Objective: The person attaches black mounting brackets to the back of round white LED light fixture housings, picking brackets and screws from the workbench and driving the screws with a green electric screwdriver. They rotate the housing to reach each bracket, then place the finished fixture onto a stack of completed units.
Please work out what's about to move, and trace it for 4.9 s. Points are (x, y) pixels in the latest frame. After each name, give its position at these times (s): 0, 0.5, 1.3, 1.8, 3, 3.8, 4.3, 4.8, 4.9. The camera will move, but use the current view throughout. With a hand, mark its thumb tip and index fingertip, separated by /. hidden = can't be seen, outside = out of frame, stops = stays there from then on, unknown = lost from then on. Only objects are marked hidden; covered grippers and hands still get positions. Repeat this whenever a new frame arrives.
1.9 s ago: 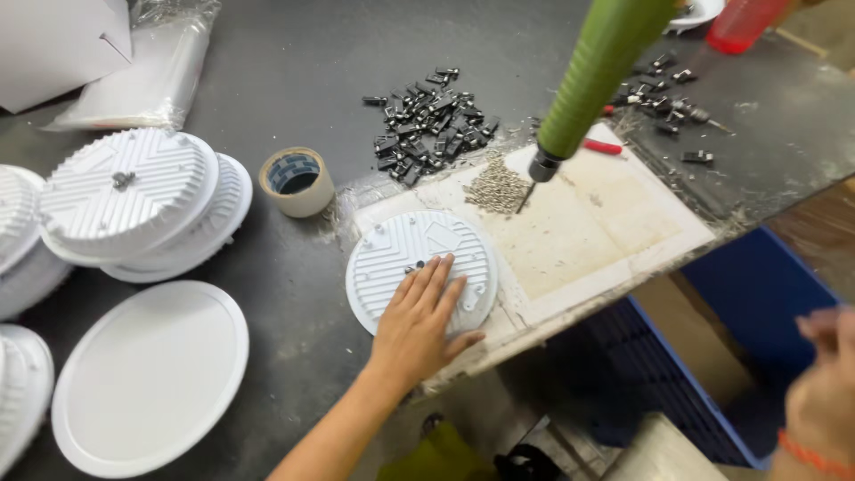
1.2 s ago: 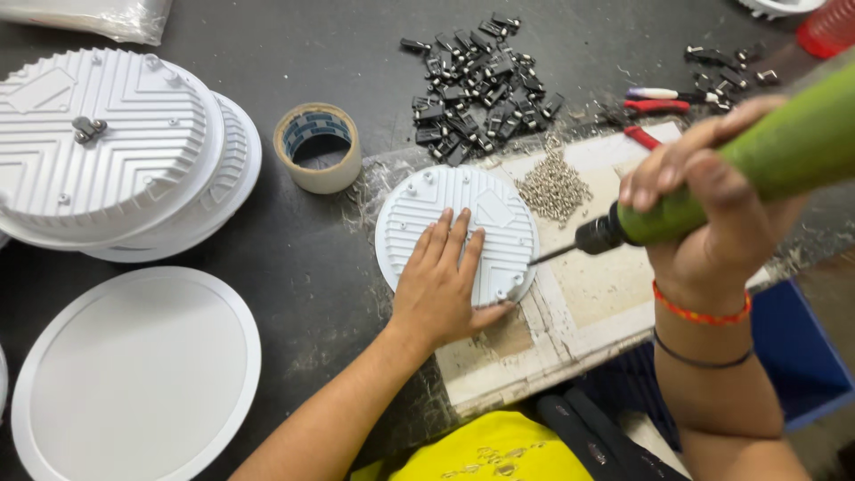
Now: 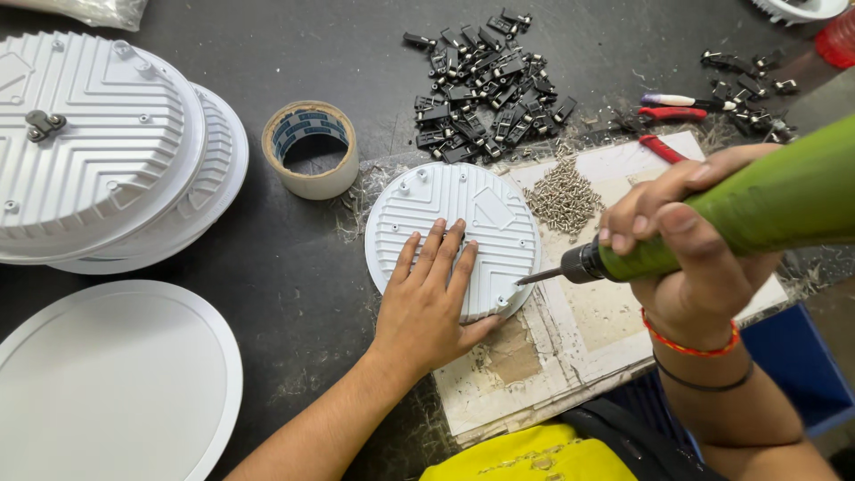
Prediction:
round white ribbed light housing: (453, 244) (456, 245) (463, 252) (472, 256) stops
green electric screwdriver: (715, 224) (691, 225) (683, 240) (744, 235) (813, 219) stops
black spring mounting bracket: hidden hidden hidden hidden (511, 326) (523, 348) (531, 365) (507, 303) (508, 303)
left hand: (493, 320)/(468, 240) (502, 328)/(477, 248) (501, 329)/(481, 251) (500, 300)/(477, 240) (505, 340)/(500, 316) (510, 360)/(506, 361) (530, 372)/(522, 372) (510, 301)/(479, 282) (510, 304)/(480, 281)
right hand: (676, 206)/(698, 182) (633, 221)/(676, 190) (615, 248)/(653, 212) (782, 251)/(738, 190) (529, 334)/(521, 322) (544, 352)/(535, 342) (542, 373)/(542, 374) (515, 319)/(519, 313) (514, 321)/(521, 313)

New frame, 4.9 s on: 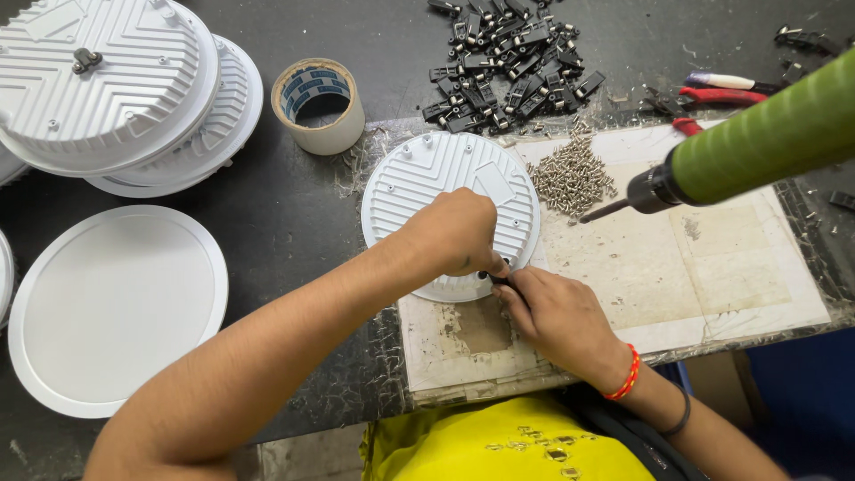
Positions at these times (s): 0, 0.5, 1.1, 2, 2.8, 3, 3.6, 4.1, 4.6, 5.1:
green electric screwdriver: (755, 147) (755, 147) (755, 147) (755, 147) (751, 228) (728, 233) (727, 241) (727, 220) (778, 196) outside
black spring mounting bracket: (497, 275) (499, 275) (496, 277) (506, 274) (510, 274) (513, 272) (521, 271) (511, 275) stops
small silver screw: hidden hidden (568, 230) (508, 269) stops
left hand: (499, 276)/(473, 250) (500, 280)/(479, 274) (498, 285)/(483, 286) (507, 283)/(489, 280) (510, 281)/(489, 279) (512, 282)/(490, 279) (516, 283)/(498, 281) (516, 282)/(503, 284) (487, 300)/(474, 265) (501, 304)/(481, 273)
right hand: (499, 294)/(509, 288) (547, 316)/(563, 314) (572, 234)/(574, 227) (531, 273)/(547, 270) (715, 208)/(745, 197) (706, 220)/(737, 210) (688, 211)/(723, 193) (650, 204)/(690, 180) (841, 219)/(714, 165) (609, 216)/(613, 206)

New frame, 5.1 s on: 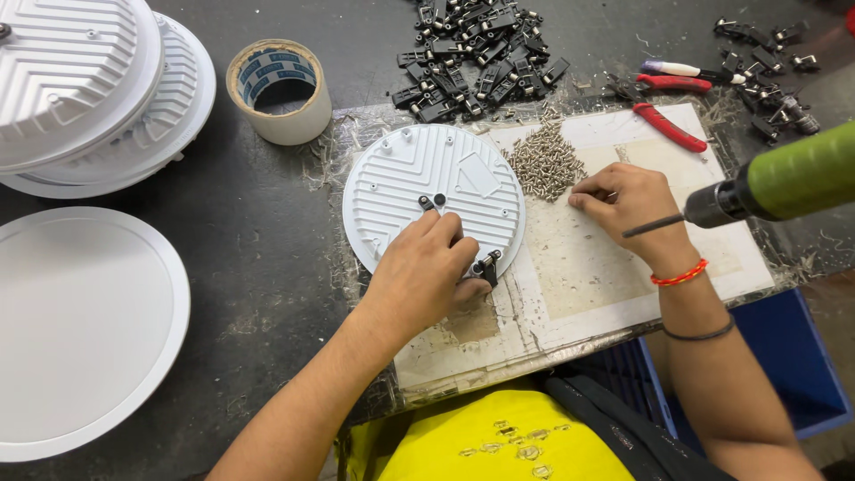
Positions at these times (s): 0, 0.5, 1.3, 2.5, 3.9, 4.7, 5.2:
round white ribbed light housing: (434, 208) (434, 207) (433, 208) (434, 209) (419, 316) (437, 237) (447, 224)
green electric screwdriver: (795, 178) (795, 178) (795, 178) (693, 218) (735, 178) (684, 238) (681, 227)
black spring mounting bracket: (486, 267) (486, 270) (485, 269) (487, 270) (341, 262) (392, 161) (404, 149)
small silver screw: (572, 198) (499, 263) (417, 145) stops
left hand: (480, 292)/(459, 262) (470, 292)/(459, 264) (480, 289)/(459, 266) (483, 292)/(469, 256) (377, 258)/(346, 248) (425, 165)/(405, 162) (434, 152)/(418, 146)
right hand: (575, 200)/(579, 190) (522, 285)/(514, 269) unknown

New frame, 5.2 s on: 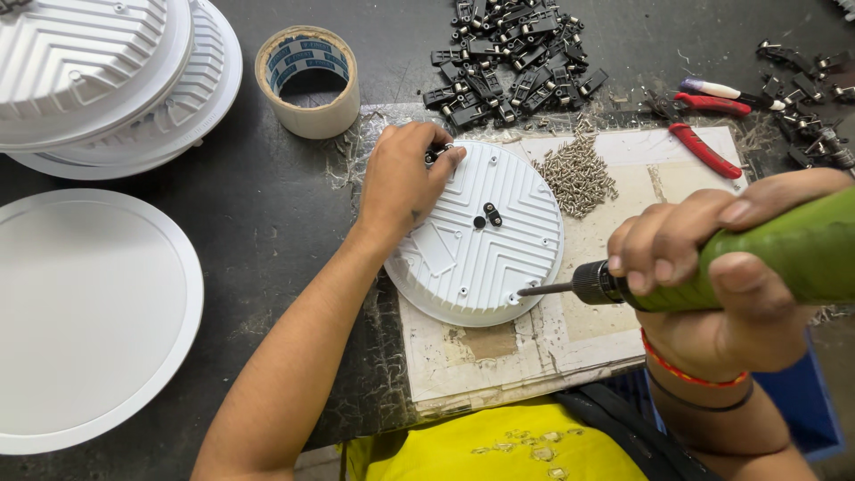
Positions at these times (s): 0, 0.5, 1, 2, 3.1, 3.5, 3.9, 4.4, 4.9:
green electric screwdriver: (735, 265) (718, 257) (810, 205) stops
black spring mounting bracket: hidden hidden hidden (504, 329) (537, 357) (523, 310) (509, 296) (522, 296) hidden
left hand: (460, 153)/(443, 145) (435, 114)/(429, 118) (441, 96)/(456, 64) (484, 347)/(487, 326) (533, 374)/(526, 369) (525, 321)/(497, 316) (508, 293)/(484, 256) (521, 294)/(504, 296) (497, 281)/(493, 283)
right hand: (735, 258)/(739, 221) (669, 264)/(685, 228) (787, 280)/(815, 234) (525, 336)/(521, 324) (545, 373)/(549, 379) (529, 326)/(535, 330) (506, 316)/(520, 300) (591, 275)/(590, 263) (569, 218)/(571, 209)

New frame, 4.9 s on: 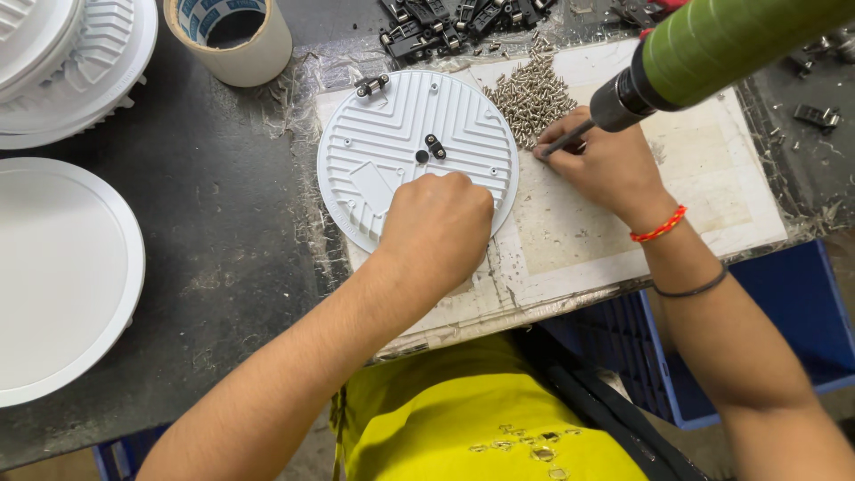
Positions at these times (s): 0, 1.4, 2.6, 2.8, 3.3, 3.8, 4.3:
green electric screwdriver: (721, 40) (721, 40) (681, 182) (687, 189) (708, 198) (715, 206) (718, 218)
small silver screw: (537, 151) (484, 215) hidden hidden hidden hidden hidden
left hand: (462, 222)/(460, 225) (475, 230)/(470, 232) (480, 229)/(481, 231) (483, 229)/(483, 232) (485, 235)/(488, 236) (489, 235)/(490, 235) (495, 238)/(495, 241)
right hand: (539, 151)/(541, 141) (501, 214)/(514, 200) (689, 189)/(693, 168) (704, 197)/(702, 177) (738, 213)/(728, 189) (757, 225)/(740, 197) (762, 209)/(738, 213)

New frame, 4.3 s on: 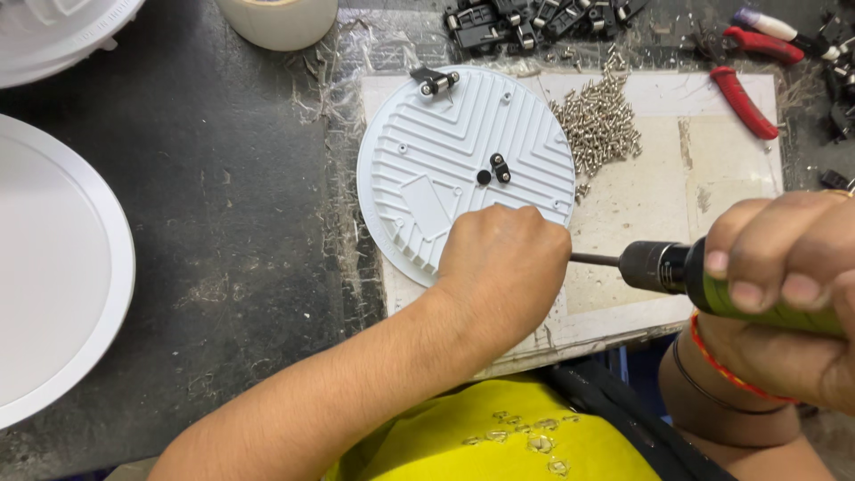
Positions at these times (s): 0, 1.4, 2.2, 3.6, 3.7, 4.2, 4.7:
green electric screwdriver: (761, 283) outside outside (736, 251) (734, 251) (751, 277) (761, 274)
small silver screw: hidden (568, 192) (512, 260) (514, 268) stops
left hand: (529, 264)/(527, 266) (487, 282)/(473, 188) (492, 279)/(481, 187) (496, 280)/(482, 187) (496, 280)/(483, 187) (507, 288)/(493, 194) (513, 289)/(499, 193)
right hand: (846, 307)/(816, 303) (577, 198)/(573, 183) (523, 267)/(527, 253) (773, 275)/(779, 248) (782, 269)/(783, 244) (755, 280)/(796, 229) (758, 282)/(791, 227)

